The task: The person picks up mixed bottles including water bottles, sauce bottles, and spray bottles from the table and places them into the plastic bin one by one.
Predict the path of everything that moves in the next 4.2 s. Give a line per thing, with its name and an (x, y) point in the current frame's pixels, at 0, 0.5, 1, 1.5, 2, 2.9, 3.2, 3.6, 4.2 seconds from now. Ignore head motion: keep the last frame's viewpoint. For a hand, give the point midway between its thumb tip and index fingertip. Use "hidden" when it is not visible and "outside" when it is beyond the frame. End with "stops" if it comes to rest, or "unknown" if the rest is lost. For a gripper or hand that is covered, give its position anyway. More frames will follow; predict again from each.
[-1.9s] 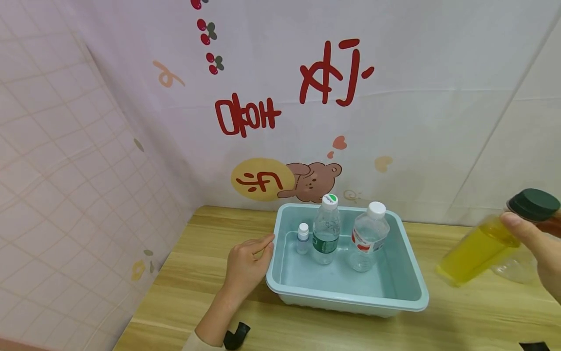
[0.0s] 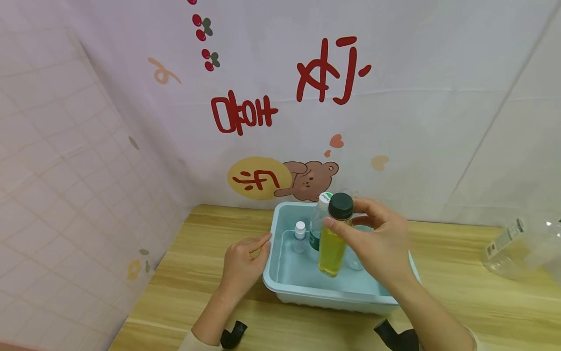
yellow liquid bottle with dark green cap: (334, 239) (315, 247) (306, 253) (299, 257) (299, 259) stops
right hand: (334, 215) (310, 226) (300, 235) (295, 241) (294, 243) (298, 244) (300, 243) (308, 242) (344, 231)

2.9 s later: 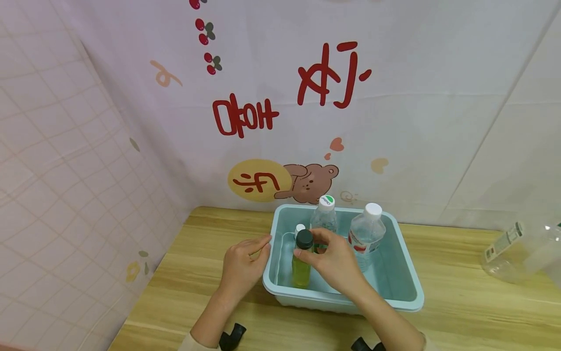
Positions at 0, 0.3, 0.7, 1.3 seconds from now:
right hand: (298, 246) (300, 246) (308, 244) (344, 234)

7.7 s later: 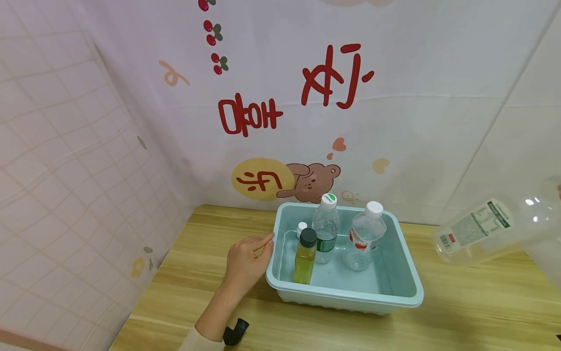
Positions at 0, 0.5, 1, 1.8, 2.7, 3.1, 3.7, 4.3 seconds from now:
large clear bottle with wide white cap: hidden hidden (468, 229) (398, 241) (363, 251) (359, 257) (355, 260) (355, 261)

